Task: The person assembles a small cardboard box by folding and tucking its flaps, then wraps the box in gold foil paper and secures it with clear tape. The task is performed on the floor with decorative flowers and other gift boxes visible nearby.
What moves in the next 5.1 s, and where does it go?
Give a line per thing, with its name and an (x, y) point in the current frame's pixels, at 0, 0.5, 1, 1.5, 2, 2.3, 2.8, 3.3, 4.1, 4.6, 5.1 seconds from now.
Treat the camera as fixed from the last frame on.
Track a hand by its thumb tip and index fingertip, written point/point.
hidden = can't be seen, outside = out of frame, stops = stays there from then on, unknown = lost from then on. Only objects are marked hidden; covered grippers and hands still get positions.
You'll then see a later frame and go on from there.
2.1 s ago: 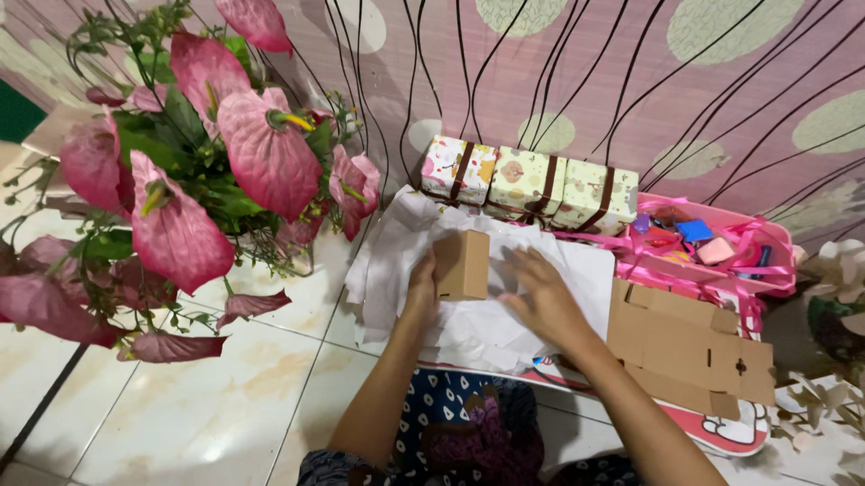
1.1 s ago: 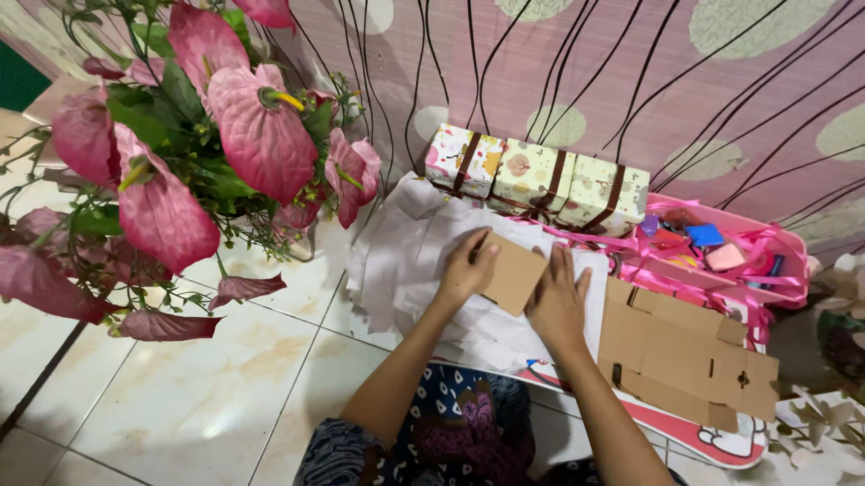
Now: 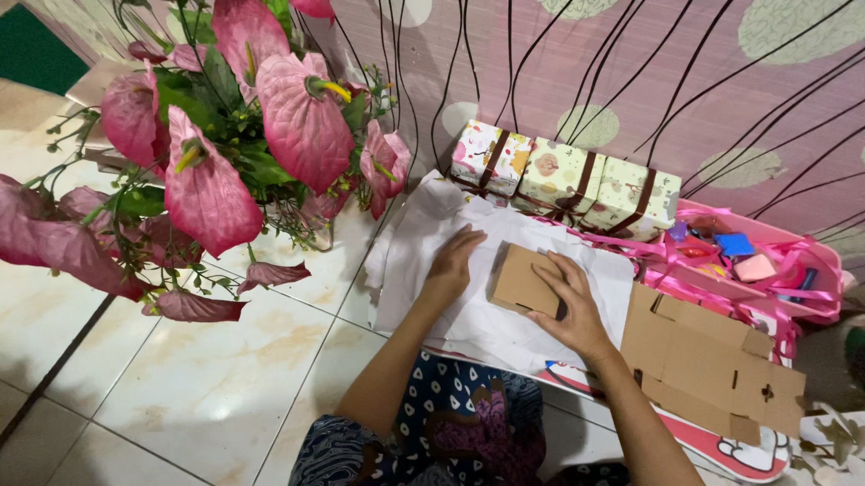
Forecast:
small brown cardboard box: (527, 282) (529, 286) (530, 286) (530, 287) (527, 286) (525, 287) (535, 294) (543, 292) stops
gold foil wrapping sheet with white backing: (520, 311) (519, 310) (523, 305) (522, 307) (519, 310) (508, 294) (532, 278) (542, 279) (538, 272) stops
left hand: (465, 251)/(483, 237) (447, 242)/(462, 224) (443, 232)/(447, 216) (466, 217)/(455, 231) (471, 247)/(465, 260) (469, 237)/(487, 239) (513, 274)/(507, 243) (538, 310)/(521, 257) (548, 320)/(524, 258) stops
right hand: (529, 318)/(535, 266) (534, 320)/(537, 271) (533, 321)/(536, 272) (535, 320)/(537, 273) (533, 321)/(535, 273) (530, 320)/(535, 274) (528, 322)/(536, 272) (536, 297)/(535, 255) (543, 248)/(539, 229) (545, 240)/(541, 227) (541, 240)/(528, 223)

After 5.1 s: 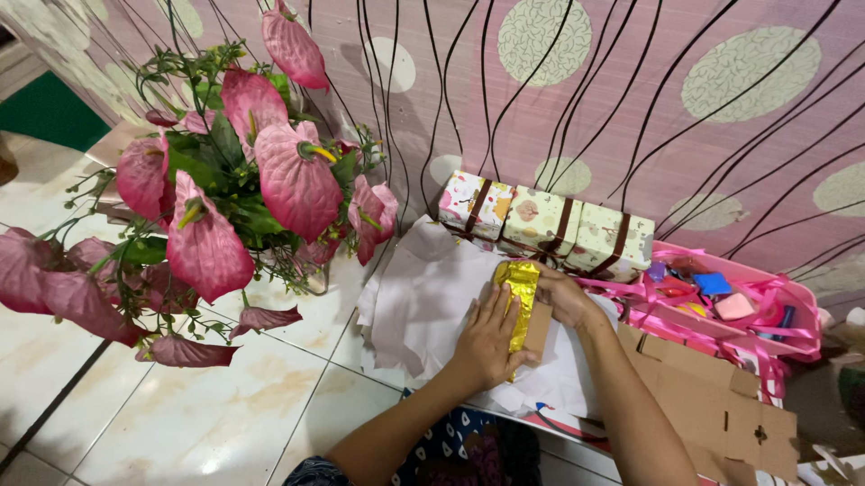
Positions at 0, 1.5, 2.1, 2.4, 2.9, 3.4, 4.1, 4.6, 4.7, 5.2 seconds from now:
small brown cardboard box: (534, 329) (530, 338) (535, 335) (555, 344) hidden hidden hidden hidden hidden hidden
gold foil wrapping sheet with white backing: (519, 308) (518, 312) (520, 316) (543, 330) (555, 334) (560, 335) (561, 341) stops
left hand: (536, 358)/(514, 298) (539, 379)/(530, 310) (537, 379)/(532, 309) (559, 393)/(552, 316) (562, 401)/(566, 324) (562, 409)/(565, 326) (540, 380)/(559, 317) (529, 342)/(555, 339) (529, 341)/(551, 340) (514, 366)/(549, 349)
right hand: (530, 278)/(518, 261) (542, 319)/(553, 292) (606, 347)/(617, 349) (603, 345)/(606, 354) (582, 346)/(585, 352) (578, 345)/(571, 342) (579, 346)/(575, 336) (576, 347)/(573, 334) (574, 345)/(572, 331) (560, 350)/(591, 313)

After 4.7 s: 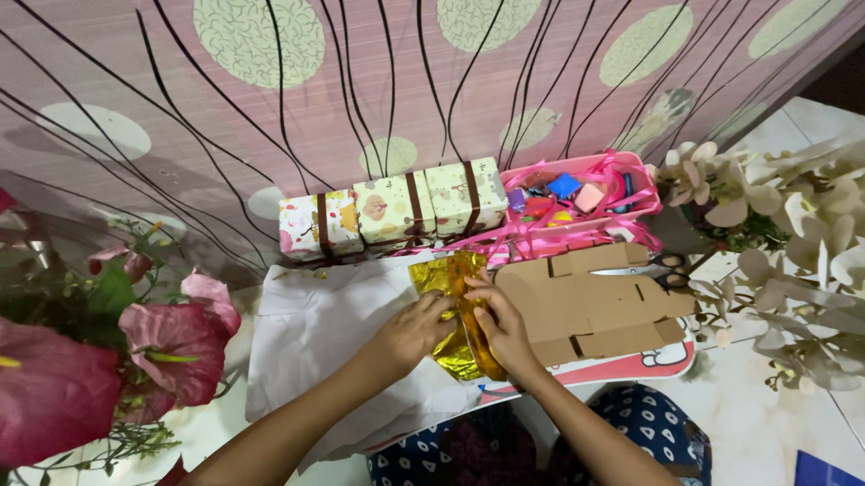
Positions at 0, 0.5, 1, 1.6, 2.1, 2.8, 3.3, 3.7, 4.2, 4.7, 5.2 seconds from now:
gold foil wrapping sheet with white backing: (458, 315) (461, 321) (516, 303) (523, 308) (524, 310) (520, 314) (523, 320) (538, 319) (541, 333) (527, 319) (532, 323)
left hand: (435, 336)/(454, 321) (436, 361)/(458, 328) (504, 345)/(517, 309) (492, 333)/(517, 321) (492, 335)/(528, 322) (502, 334)/(526, 322) (511, 343)/(524, 329) (504, 337)/(528, 333) (503, 353)/(535, 351) (512, 353)/(530, 331) (507, 339)/(533, 328)
right hand: (477, 309)/(469, 299) (466, 324)/(474, 276) (528, 303)/(523, 253) (527, 321)/(527, 267) (540, 301)/(534, 280) (541, 317)/(537, 289) (547, 325)/(548, 317) (537, 259)/(521, 244) (515, 256)/(506, 256) (553, 310)/(544, 287) (555, 328)/(537, 302)

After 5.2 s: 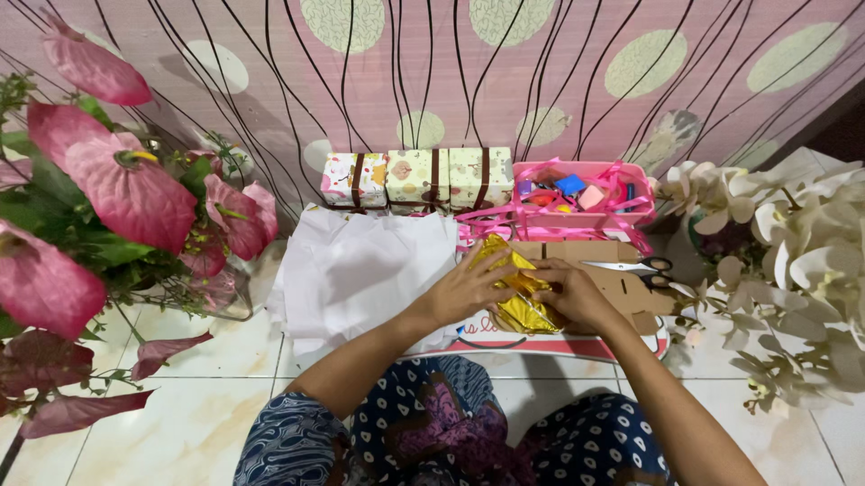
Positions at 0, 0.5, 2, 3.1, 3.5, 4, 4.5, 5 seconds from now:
left hand: (490, 295)/(514, 289) (493, 313)/(516, 273) (503, 313)/(511, 291) (503, 314)/(511, 290) (500, 316)/(511, 289) (503, 317)/(512, 293) stops
right hand: (536, 299)/(523, 273) (535, 299)/(523, 275) (541, 321)/(539, 312) (508, 248)/(509, 236) (506, 251)/(506, 238) (507, 251)/(506, 236) (513, 237)/(512, 232) (507, 246)/(518, 243)

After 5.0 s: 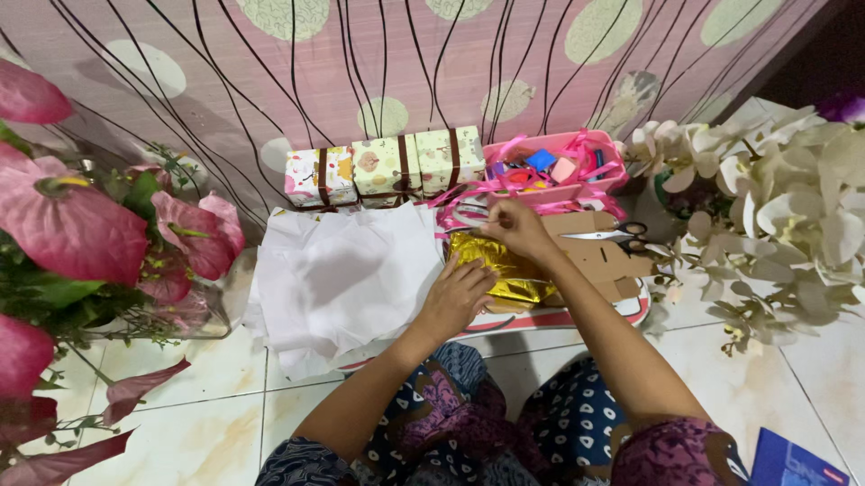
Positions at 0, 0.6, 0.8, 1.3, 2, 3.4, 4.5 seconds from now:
roll of clear tape: (472, 213) (494, 231) (498, 233) (523, 225) (537, 257) (555, 286) (548, 287)
right hand: (481, 227)/(491, 223) (501, 222)/(518, 208) (509, 225)/(514, 215) (518, 219)/(506, 215) (527, 239)/(512, 229) (517, 274)/(517, 281) (507, 266)/(506, 273)

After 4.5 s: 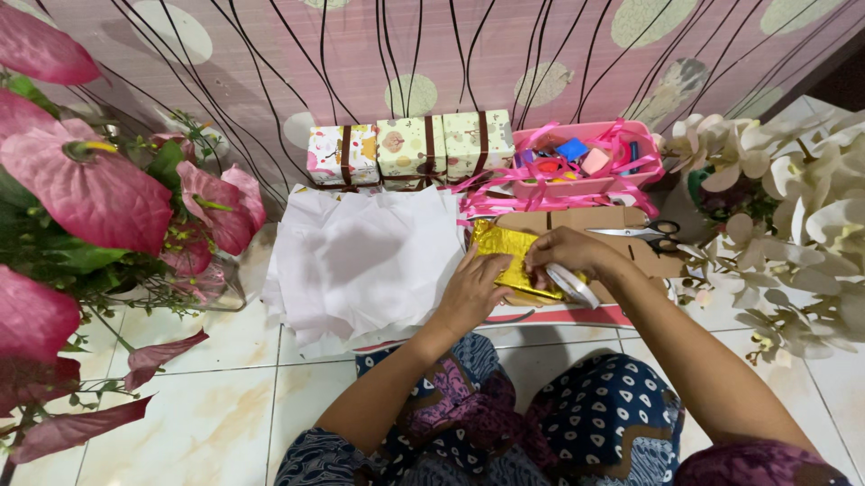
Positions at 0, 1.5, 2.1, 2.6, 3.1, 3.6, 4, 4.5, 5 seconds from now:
roll of clear tape: (572, 285) (567, 290) (564, 290) (534, 305) (576, 295) (581, 284) (581, 283) (552, 254) (542, 240)
left hand: (510, 294)/(509, 257) (510, 295)/(511, 258) (508, 295)/(515, 272) (508, 293)/(515, 275) (509, 295)/(515, 274) (509, 294)/(517, 274) (507, 288)/(527, 269) (507, 290)/(532, 272) (510, 291)/(534, 270)
right hand: (530, 260)/(528, 268) (533, 268)/(533, 277) (533, 268)/(533, 276) (528, 268)/(539, 280) (564, 276)/(570, 257) (580, 272)/(574, 267) (586, 276)/(580, 272) (587, 259)/(581, 271) (560, 242)/(557, 240)

